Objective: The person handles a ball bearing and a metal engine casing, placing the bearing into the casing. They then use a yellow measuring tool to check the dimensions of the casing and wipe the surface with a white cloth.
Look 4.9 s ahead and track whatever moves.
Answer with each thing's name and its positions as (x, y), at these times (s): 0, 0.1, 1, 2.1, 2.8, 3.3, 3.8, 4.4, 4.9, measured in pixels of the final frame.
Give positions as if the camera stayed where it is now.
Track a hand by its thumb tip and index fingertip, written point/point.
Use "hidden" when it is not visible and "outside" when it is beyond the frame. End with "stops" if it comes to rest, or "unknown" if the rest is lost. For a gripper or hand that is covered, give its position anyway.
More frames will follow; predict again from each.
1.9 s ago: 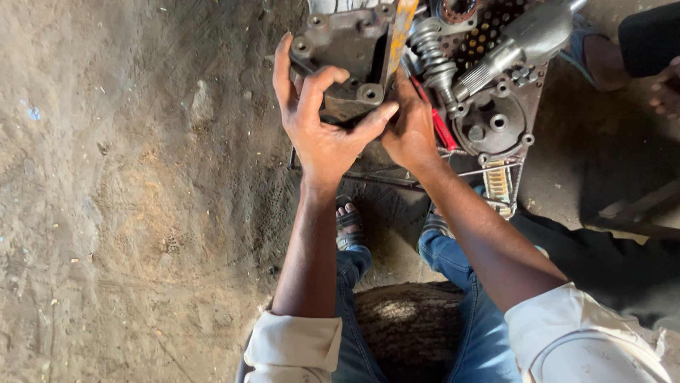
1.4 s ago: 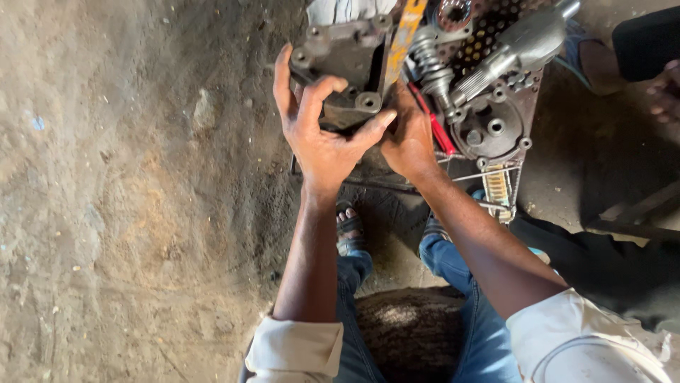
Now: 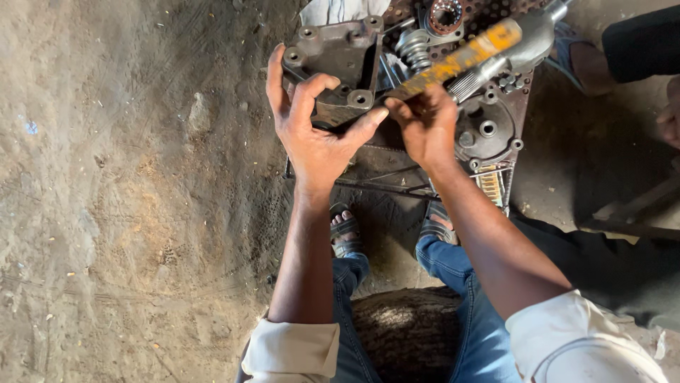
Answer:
yellow flat metal blade: (448, 67) (434, 61) (411, 54) (431, 54) (405, 50) (406, 49) (400, 42) (404, 47) (400, 54)
left hand: (378, 110)/(334, 83) (379, 107)/(334, 80) (380, 107)/(334, 75) (378, 104)/(331, 68) (381, 104)/(332, 67) (379, 105)/(332, 70) stops
right hand: (425, 92)/(414, 90) (388, 104)/(385, 95) (382, 115)/(386, 107) (382, 96)/(391, 98) (382, 118)/(382, 110) (381, 111)/(382, 96) (384, 126)/(390, 99) (379, 123)/(384, 101) (374, 125)/(377, 118)

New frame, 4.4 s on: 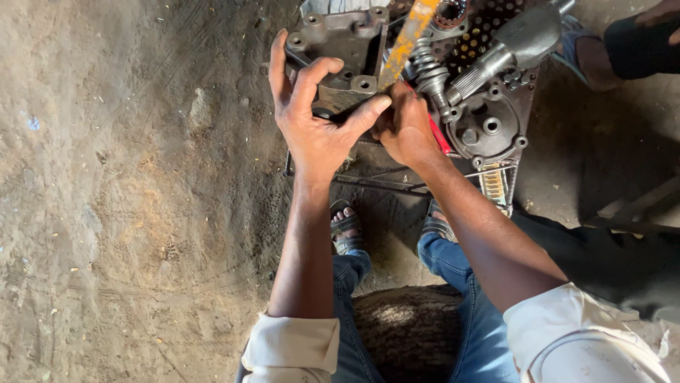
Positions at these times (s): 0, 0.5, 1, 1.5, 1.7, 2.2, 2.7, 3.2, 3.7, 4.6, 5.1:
right hand: (381, 118)/(386, 96) (376, 121)/(379, 113) (369, 121)/(370, 111) (375, 122)/(381, 103) (373, 123)/(378, 110) (367, 124)/(369, 115) (375, 123)/(377, 110) (369, 126)/(373, 117) (383, 117)/(384, 101) (369, 120)/(375, 115) (371, 121)/(375, 113)

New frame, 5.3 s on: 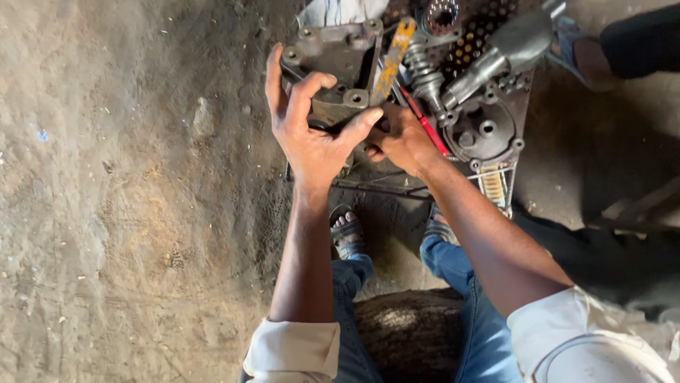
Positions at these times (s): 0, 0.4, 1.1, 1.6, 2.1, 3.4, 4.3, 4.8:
dark metal engine casing: (333, 71) (332, 71) (330, 69) (333, 69) (330, 68) (287, 87) (276, 101) (280, 99)
yellow flat metal blade: (389, 68) (391, 72) (392, 67) (397, 64) (401, 60) (382, 73) (341, 84) (341, 84)
white cloth rag: (341, 12) (341, 12) (341, 12) (341, 12) (341, 12) (341, 12) (305, 15) (317, 20)
left hand: (376, 108)/(327, 78) (376, 109)/(327, 79) (376, 107)/(326, 78) (375, 110)/(329, 80) (373, 108)/(328, 82) (301, 115)/(263, 101) (302, 117)/(260, 105) (309, 116)/(264, 104)
right hand: (364, 129)/(366, 122) (361, 131)/(362, 121) (366, 131)/(366, 123) (367, 126)/(370, 122) (369, 124)/(374, 120) (402, 117)/(422, 109) (329, 37)/(333, 27) outside

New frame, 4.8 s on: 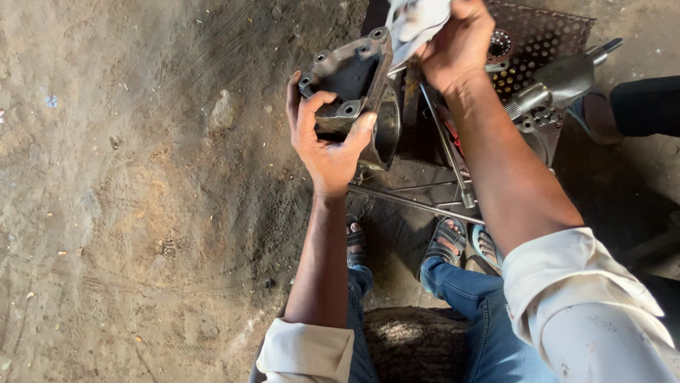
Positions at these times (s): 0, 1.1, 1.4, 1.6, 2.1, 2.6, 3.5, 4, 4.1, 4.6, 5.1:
dark metal engine casing: (351, 93) (368, 84) (367, 85) (367, 86) (370, 85) (368, 84) (373, 87) (368, 93) (369, 92) (374, 101) (373, 97)
white cloth rag: (415, 23) (403, 117) (404, 118) (433, 176) (431, 131) (402, 146) (407, 127) (464, 154) (497, 127) (471, 149) (390, 155)
left hand: (375, 114)/(333, 94) (391, 124)/(354, 98) (393, 126)/(355, 99) (394, 127)/(354, 100) (398, 125)/(358, 98) (396, 124)/(357, 97) (386, 125)/(350, 96) (381, 129)/(347, 100) (381, 133)/(347, 104) (383, 134)/(350, 105) (384, 143)/(352, 116)
right hand: outside (402, 164)/(382, 129) (404, 167)/(383, 141) (429, 155)/(417, 155) (420, 110)/(419, 105) (399, 167)/(390, 138) (407, 165)/(381, 132) (461, 166)/(449, 127) (495, 142)/(486, 103) (454, 152)/(449, 119) (389, 178)/(365, 151)

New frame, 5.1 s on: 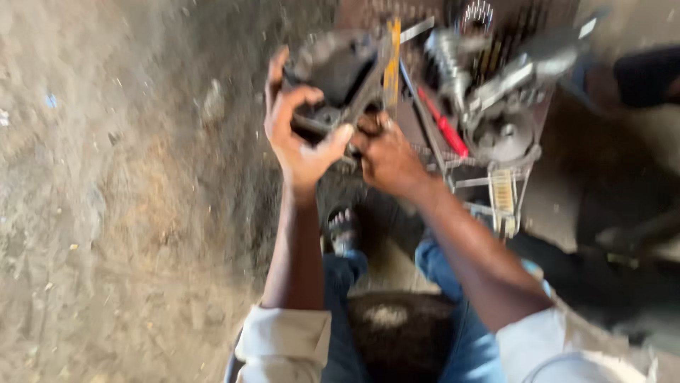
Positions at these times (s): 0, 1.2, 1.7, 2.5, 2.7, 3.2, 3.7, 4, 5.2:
dark metal engine casing: (334, 85) (336, 84) (338, 84) (336, 80) (337, 79) (341, 79) (352, 77) (358, 86) (371, 73)
yellow flat metal blade: (392, 69) (392, 69) (392, 69) hidden hidden hidden (440, 65) (476, 50) (478, 120)
white cloth rag: (358, 144) (424, 140) (407, 191) (436, 50) stops
left hand: (348, 132)/(315, 105) (350, 122)/(315, 95) (351, 122)/(315, 95) (353, 121)/(317, 93) (355, 120)/(317, 91) (358, 124)/(320, 94) (375, 126)/(335, 93) (383, 132)/(346, 100) (401, 114)/(365, 81)
right hand: (369, 166)/(342, 139) (441, 136)/(432, 107) (402, 181)/(399, 172) (467, 57)/(455, 47) (399, 121)/(409, 104) (391, 138)/(413, 110) (462, 70)/(466, 72) (552, 26)/(539, 51) (409, 133)/(417, 115)

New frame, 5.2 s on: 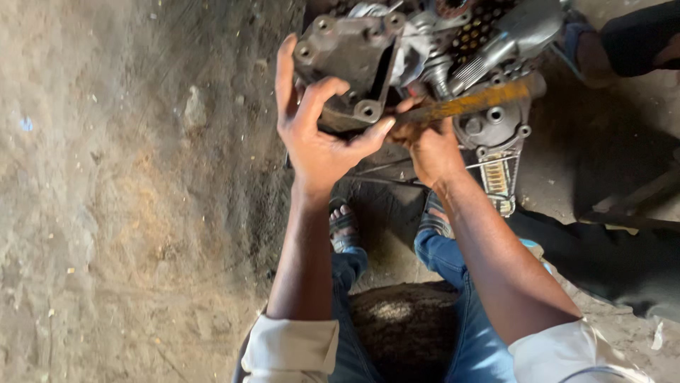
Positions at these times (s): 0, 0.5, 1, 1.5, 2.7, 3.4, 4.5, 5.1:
yellow flat metal blade: (467, 104) (423, 49) (422, 51) (409, 49) (406, 49) (402, 42) (400, 40) (419, 48)
left hand: (384, 110)/(342, 79) (386, 116)/(340, 79) (392, 125)/(342, 81) stops
right hand: (397, 124)/(403, 104) (384, 121)/(394, 88) (377, 129)/(395, 79) (373, 133)/(393, 83) (363, 133)/(393, 71) (368, 133)/(374, 87) (361, 133)/(368, 83) (387, 128)/(380, 92)

